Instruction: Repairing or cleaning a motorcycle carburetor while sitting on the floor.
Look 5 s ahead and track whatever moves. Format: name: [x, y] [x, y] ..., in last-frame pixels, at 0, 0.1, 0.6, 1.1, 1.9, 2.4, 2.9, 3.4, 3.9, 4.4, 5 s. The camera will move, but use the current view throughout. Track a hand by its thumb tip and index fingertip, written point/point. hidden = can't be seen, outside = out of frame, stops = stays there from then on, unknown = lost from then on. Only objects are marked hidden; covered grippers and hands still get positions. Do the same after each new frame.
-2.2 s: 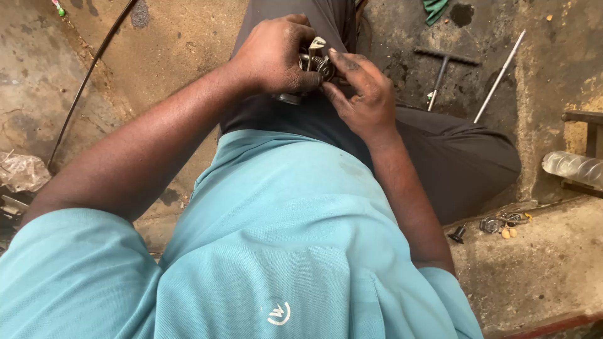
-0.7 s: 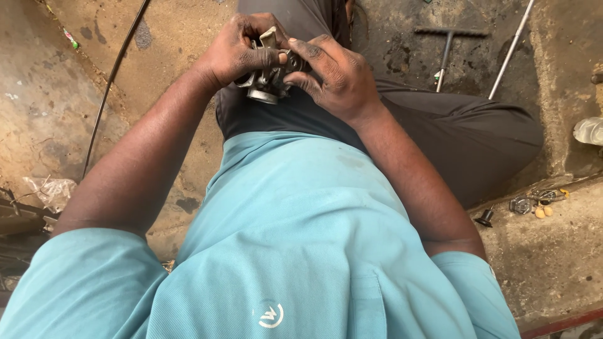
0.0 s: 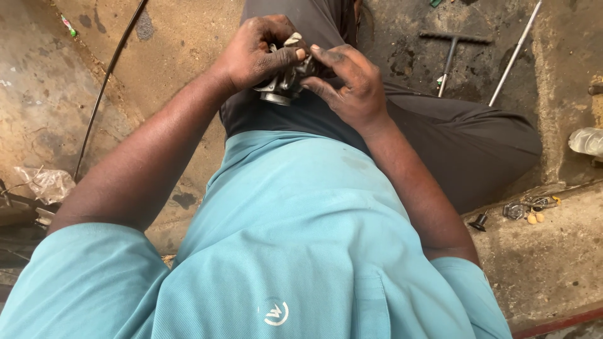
metal carburetor body: [284, 73] [285, 73] [289, 78] [292, 81] [291, 81] [361, 202] [350, 222] [295, 92] [275, 85] stops
round metal throttle lever: [312, 65] [310, 67] [312, 72] [314, 72] [317, 73] [378, 189] [366, 209] [315, 85] [296, 76] [301, 76] [297, 81]
left hand: [304, 55]/[299, 52] [304, 50]/[296, 49] [305, 55]/[299, 49] [309, 56]/[299, 51] [302, 75]/[305, 60] [377, 191]/[377, 188] [363, 208]/[363, 207] [310, 85]/[314, 76] [292, 81]/[294, 73] [295, 84]/[299, 70] [295, 96]/[296, 63]
right hand: [300, 87]/[311, 53] [303, 88]/[313, 55] [310, 83]/[310, 60] [311, 81]/[313, 61] [310, 88]/[315, 60] [373, 198]/[379, 174] [359, 215]/[366, 196] [309, 105]/[314, 66] [289, 93]/[292, 60] [295, 86]/[297, 58] [295, 91]/[296, 64]

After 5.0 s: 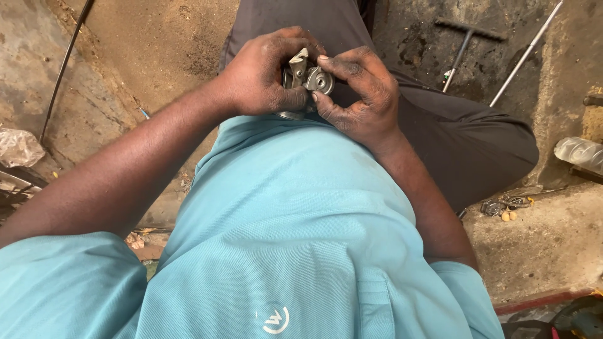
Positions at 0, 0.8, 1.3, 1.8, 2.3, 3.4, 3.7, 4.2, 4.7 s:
metal carburetor body: [296, 81] [301, 85] [297, 87] [290, 88] [288, 87] [290, 87] [310, 91] [321, 91] [334, 83]
round metal throttle lever: [320, 81] [346, 75] [325, 83] [314, 85] [344, 64] [313, 83] [331, 83] [346, 82] [354, 79]
left hand: [313, 97]/[318, 57] [311, 85]/[314, 53] [308, 85]/[316, 64] [297, 88]/[310, 70] [299, 83]/[307, 68] [301, 82]/[313, 63] [319, 82]/[319, 64] [331, 85]/[330, 59] [333, 98]/[339, 61]
right hand: [315, 91]/[322, 62] [343, 88]/[349, 56] [321, 99]/[328, 66] [314, 101]/[319, 67] [346, 78]/[357, 43] [311, 106]/[314, 66] [327, 104]/[333, 67] [336, 101]/[351, 66] [346, 88]/[353, 66]

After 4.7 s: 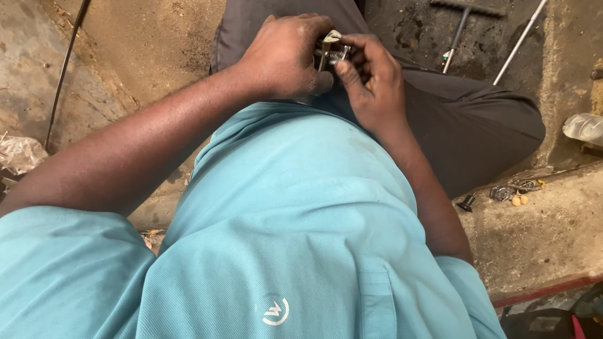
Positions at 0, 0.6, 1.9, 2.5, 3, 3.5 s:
metal carburetor body: [325, 61] [295, 67] [296, 65] [297, 67] [304, 58] [294, 38]
round metal throttle lever: [345, 56] [324, 54] [321, 46] [323, 48] [330, 47] [316, 33]
left hand: [325, 77]/[329, 39] [313, 63]/[314, 37] [307, 34]/[313, 26] [307, 33]/[317, 25] [322, 89]/[317, 26] [298, 48]/outside
right hand: [337, 64]/[344, 43] [319, 80]/[332, 36] [305, 62]/[342, 48] [299, 67]/[333, 47] [320, 58]/[354, 39] [461, 91]/[479, 76]

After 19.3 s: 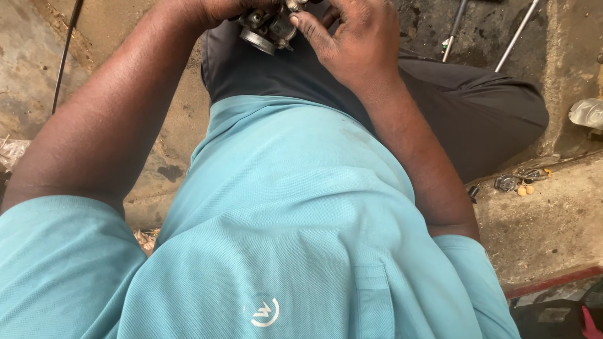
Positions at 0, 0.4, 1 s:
round metal throttle lever: [295, 6] [312, 4] [321, 3]
right hand: [297, 20]/[313, 2] [312, 22]/[329, 4] [311, 22]/[329, 6]

